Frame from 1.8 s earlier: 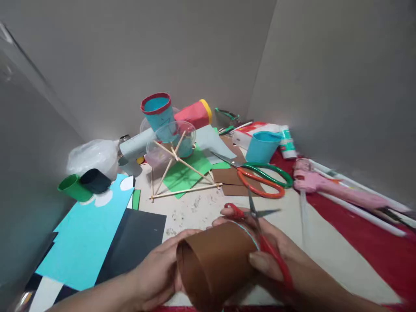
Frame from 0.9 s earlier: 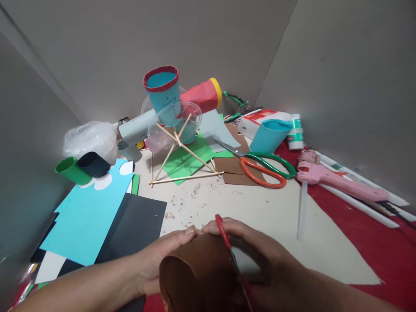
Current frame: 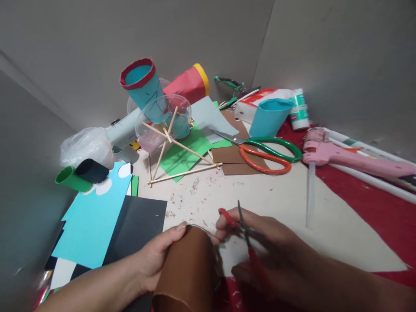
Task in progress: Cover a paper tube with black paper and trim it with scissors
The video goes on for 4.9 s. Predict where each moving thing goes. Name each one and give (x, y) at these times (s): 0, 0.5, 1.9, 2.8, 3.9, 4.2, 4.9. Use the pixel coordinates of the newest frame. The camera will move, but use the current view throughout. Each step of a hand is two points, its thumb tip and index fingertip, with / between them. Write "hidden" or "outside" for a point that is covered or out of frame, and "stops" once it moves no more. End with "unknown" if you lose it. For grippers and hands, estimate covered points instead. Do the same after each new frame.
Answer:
brown paper tube: (187, 271) (172, 259) (179, 267) (176, 268) (165, 245) (168, 254) (161, 235)
small red-handled scissors: (248, 243) (226, 240) (220, 248) (220, 249) (219, 243) (219, 243) (221, 266)
left hand: (181, 224)/(213, 243) (172, 212)/(204, 234) (179, 222)/(198, 235) (177, 219)/(195, 229) (169, 201)/(190, 215) (172, 206)/(197, 222) (164, 197)/(183, 208)
right hand: (227, 266)/(231, 253) (235, 262)/(245, 267) (236, 267)/(244, 274) (238, 262)/(253, 275) (234, 257)/(251, 266) (231, 255)/(248, 265) (240, 282)/(246, 285)

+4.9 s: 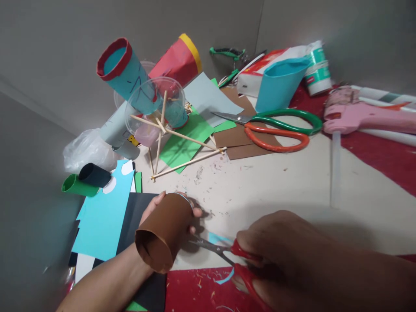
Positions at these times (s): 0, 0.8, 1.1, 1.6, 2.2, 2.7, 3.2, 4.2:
brown paper tube: (164, 231) (168, 224) (167, 226) (174, 227) (167, 235) (170, 244) (175, 254) (174, 253)
small red-handled scissors: (231, 256) (230, 253) (230, 251) (230, 242) (230, 232) (228, 232) (227, 234) (228, 235)
left hand: (165, 192)/(185, 201) (175, 190)/(198, 202) (171, 191)/(194, 202) (169, 196)/(194, 197) (167, 197)/(192, 198) (171, 204)/(190, 204) (173, 209)/(192, 214) (172, 209)/(188, 211)
right hand: (252, 271)/(260, 274) (256, 269)/(268, 277) (257, 268)/(268, 275) unknown

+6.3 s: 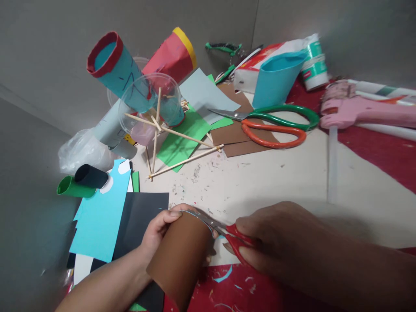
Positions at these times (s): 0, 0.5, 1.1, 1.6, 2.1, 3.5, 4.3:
left hand: (178, 214)/(196, 217) (171, 208)/(191, 209) (174, 208)/(191, 216) (178, 212)/(191, 220) (181, 212)/(193, 220) (186, 220)/(198, 220) (185, 218)/(197, 220)
right hand: (243, 241)/(264, 255) (244, 245)/(263, 253) (245, 243)/(269, 253) (248, 248)/(267, 254) (250, 249)/(270, 259) (250, 249)/(273, 262) (252, 253)/(277, 264)

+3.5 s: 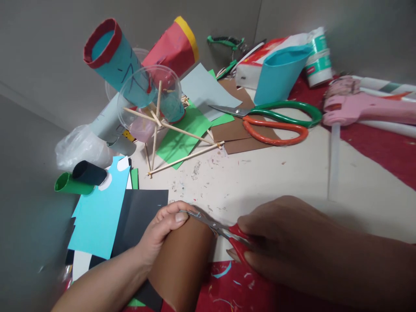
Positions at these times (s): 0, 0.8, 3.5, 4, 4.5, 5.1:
brown paper tube: (182, 263) (182, 263) (162, 212) (163, 217) (164, 229) (177, 257)
small red-handled scissors: (229, 234) (230, 235) hidden (229, 244) (231, 237) (228, 226)
left hand: (186, 216)/(198, 217) (185, 214)/(197, 217) (162, 186)/(184, 194) (164, 187)/(177, 196) (168, 189)/(200, 196) (177, 207)/(197, 216)

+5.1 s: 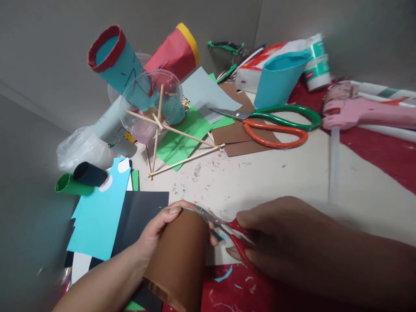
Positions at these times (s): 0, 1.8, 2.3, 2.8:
small red-handled scissors: (229, 229) hidden (232, 239) hidden
left hand: (178, 209)/(198, 218) (183, 216)/(205, 222) (186, 219)/(207, 226) (186, 220)/(206, 226)

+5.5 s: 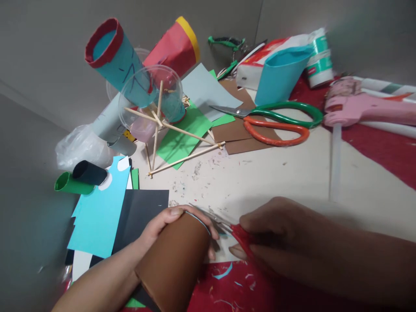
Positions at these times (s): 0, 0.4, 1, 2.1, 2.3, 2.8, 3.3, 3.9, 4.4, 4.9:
brown paper tube: (174, 262) (171, 226) (170, 188) (169, 191) (165, 193) (179, 197) (187, 200) (191, 209) (187, 209) (193, 207)
small red-handled scissors: (234, 231) (232, 214) (230, 223) (231, 219) (231, 216) (231, 216) (233, 213) (253, 200) (244, 198) (247, 203)
left hand: (178, 211)/(208, 223) (167, 187)/(187, 189) (163, 185)/(184, 191) (183, 214)/(183, 190) (187, 215)/(173, 182) (195, 215)/(163, 172) (204, 219)/(176, 175) (205, 233)/(184, 186) (188, 219)/(187, 189) (188, 212)/(183, 191)
right hand: (251, 250)/(270, 267) (238, 235)/(267, 245) (233, 238)/(261, 254) (242, 237)/(266, 248) (242, 233)/(267, 245) (239, 229)/(265, 240) (231, 230)/(264, 244) (232, 217)/(230, 204) (222, 216)/(240, 212) (222, 217)/(216, 193)

